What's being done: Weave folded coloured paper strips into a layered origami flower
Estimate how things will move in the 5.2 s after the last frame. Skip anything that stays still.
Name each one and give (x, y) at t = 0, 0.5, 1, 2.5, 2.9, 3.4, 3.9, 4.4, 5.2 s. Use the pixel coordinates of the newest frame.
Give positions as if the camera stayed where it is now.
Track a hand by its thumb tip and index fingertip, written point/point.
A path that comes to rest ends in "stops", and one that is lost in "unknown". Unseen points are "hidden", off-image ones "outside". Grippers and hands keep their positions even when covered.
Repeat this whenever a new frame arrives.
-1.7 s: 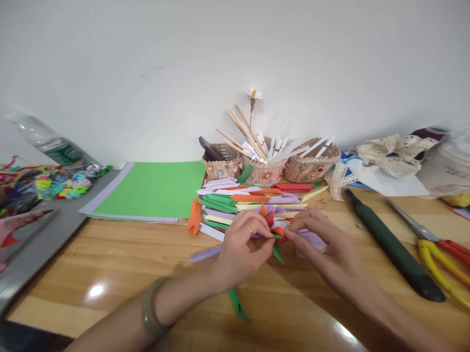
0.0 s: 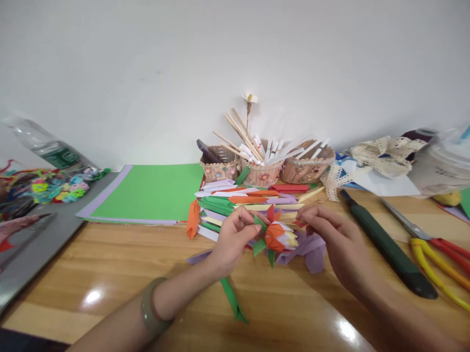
multicoloured origami flower: (278, 237) (269, 251) (275, 256) (278, 252) (277, 252) (276, 252) (278, 254) (280, 263) (279, 265)
left hand: (262, 227)/(250, 225) (262, 236)/(256, 228) (268, 241)/(272, 230) (276, 241)/(268, 233) (276, 239)/(267, 232) (278, 241)/(267, 235) (279, 250)/(268, 237) (277, 251)/(268, 246) (279, 246)/(270, 244)
right hand: (301, 214)/(301, 228) (282, 227)/(273, 226) (274, 235)/(275, 237) (281, 240)/(276, 234) (282, 240)/(281, 241) (284, 239)/(283, 247) (285, 240)/(285, 250) (282, 245)/(285, 254) (276, 237)/(283, 246)

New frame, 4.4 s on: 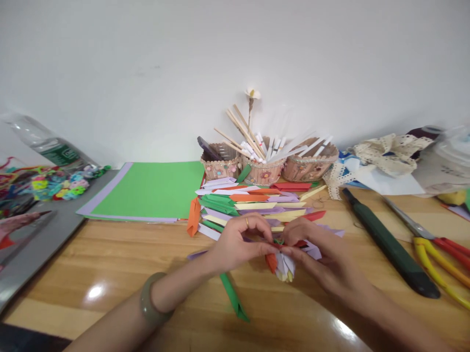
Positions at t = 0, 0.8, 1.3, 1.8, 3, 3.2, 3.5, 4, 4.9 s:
multicoloured origami flower: (282, 262) (281, 264) (280, 261) (279, 261) (276, 257) (273, 254) (278, 248) (280, 253) (268, 226)
left hand: (280, 250)/(270, 245) (281, 245)/(272, 243) (281, 242)/(271, 236) (281, 242)/(271, 234) (278, 241)/(269, 236) (271, 235)/(267, 238) (272, 229)/(274, 229) (277, 241)/(278, 247) (279, 244)/(272, 212)
right hand: (284, 244)/(288, 253) (278, 236)/(285, 245) (279, 235)/(282, 244) (279, 238)/(284, 241) (283, 240)/(281, 244) (280, 240)/(278, 242) (286, 234)/(288, 241) (285, 235)/(285, 241) (289, 228)/(286, 237)

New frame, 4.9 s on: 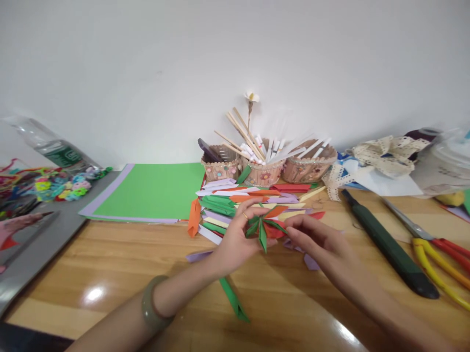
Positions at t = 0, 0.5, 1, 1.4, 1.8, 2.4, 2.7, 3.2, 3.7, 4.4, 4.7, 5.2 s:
multicoloured origami flower: (267, 227) (268, 230) (268, 230) (269, 230) (272, 228) (279, 229) (272, 241) (269, 242) (270, 246) (276, 263) (271, 267) (272, 260)
left hand: (279, 244)/(271, 213) (283, 253)/(271, 218) (281, 251)/(269, 217) (279, 250)/(269, 217) (278, 240)/(269, 214) (256, 215)/(266, 211) (271, 230)/(272, 216) (271, 234)/(269, 228) (273, 239)/(270, 241) (279, 246)/(269, 237) (276, 247)/(270, 241) (269, 239)/(272, 240)
right hand: (288, 228)/(284, 237) (282, 230)/(288, 244) (282, 233)/(289, 249) (282, 232)/(293, 249) (284, 232)/(291, 247) (280, 240)/(281, 215) (274, 252)/(267, 221) (283, 247)/(267, 222) (287, 240)/(275, 237) (277, 239)/(283, 249) (277, 245)/(281, 254) (282, 242)/(277, 249)

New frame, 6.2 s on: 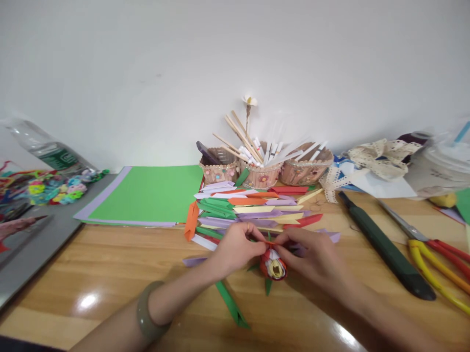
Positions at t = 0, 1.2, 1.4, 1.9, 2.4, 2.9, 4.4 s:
multicoloured origami flower: (273, 263) (276, 238) (279, 238) (282, 236) (281, 230) (276, 232) (280, 257)
left hand: (267, 247)/(265, 245) (274, 241)/(272, 246) (274, 242)/(269, 245) (273, 242)/(267, 242) (270, 240)/(267, 228) (275, 235)/(274, 218) (270, 232)/(277, 233)
right hand: (277, 244)/(274, 251) (281, 236)/(283, 245) (285, 230)/(287, 243) (290, 227)/(293, 241) (289, 228)/(292, 240) (292, 242)/(289, 246) (279, 235)/(278, 233)

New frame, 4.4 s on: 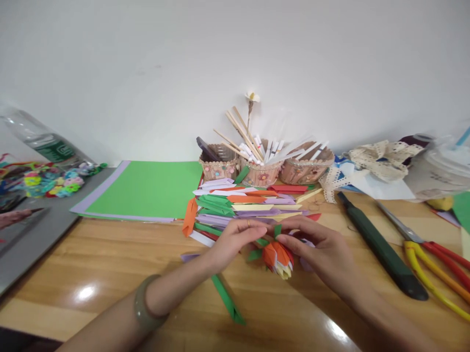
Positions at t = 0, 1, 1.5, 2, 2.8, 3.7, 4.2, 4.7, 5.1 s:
multicoloured origami flower: (277, 255) (275, 267) (268, 266) (267, 260) (265, 257) (269, 264) stops
left hand: (268, 231)/(275, 231) (275, 249)/(267, 240) (274, 246)/(264, 239) (274, 240)/(263, 235) (272, 239)/(264, 234) (272, 247)/(266, 237) (268, 247)/(266, 238) (266, 248)/(267, 240) (264, 248)/(267, 238)
right hand: (277, 234)/(276, 231) (270, 240)/(279, 245) (269, 244)/(277, 246) (268, 241)/(271, 241) (270, 245)/(271, 255) (272, 247)/(280, 260) (270, 243)/(271, 257) (270, 242)/(275, 258) (273, 242)/(277, 259)

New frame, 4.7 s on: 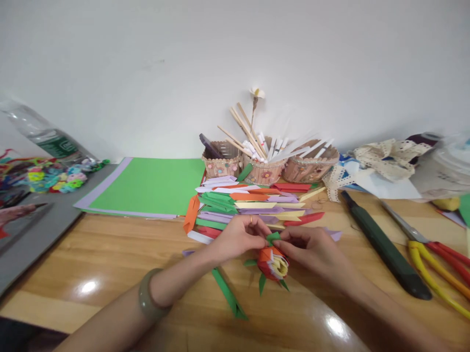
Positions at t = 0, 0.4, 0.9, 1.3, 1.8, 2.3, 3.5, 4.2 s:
multicoloured origami flower: (272, 262) (272, 261) (273, 259) (275, 245) (275, 248) (274, 247) (272, 228) (268, 230)
left hand: (270, 246)/(271, 238) (267, 246)/(271, 236) (271, 243)/(273, 232) (287, 255)/(281, 233) (289, 257)/(281, 243) (288, 256)/(279, 243) (259, 232)/(280, 212) (271, 238)/(277, 213)
right hand: (274, 240)/(278, 256) (277, 240)/(281, 257) (284, 242)/(282, 251) (291, 234)/(279, 228) (288, 235)/(277, 233) (287, 234)/(277, 233) (283, 230)/(292, 249) (279, 234)/(289, 250)

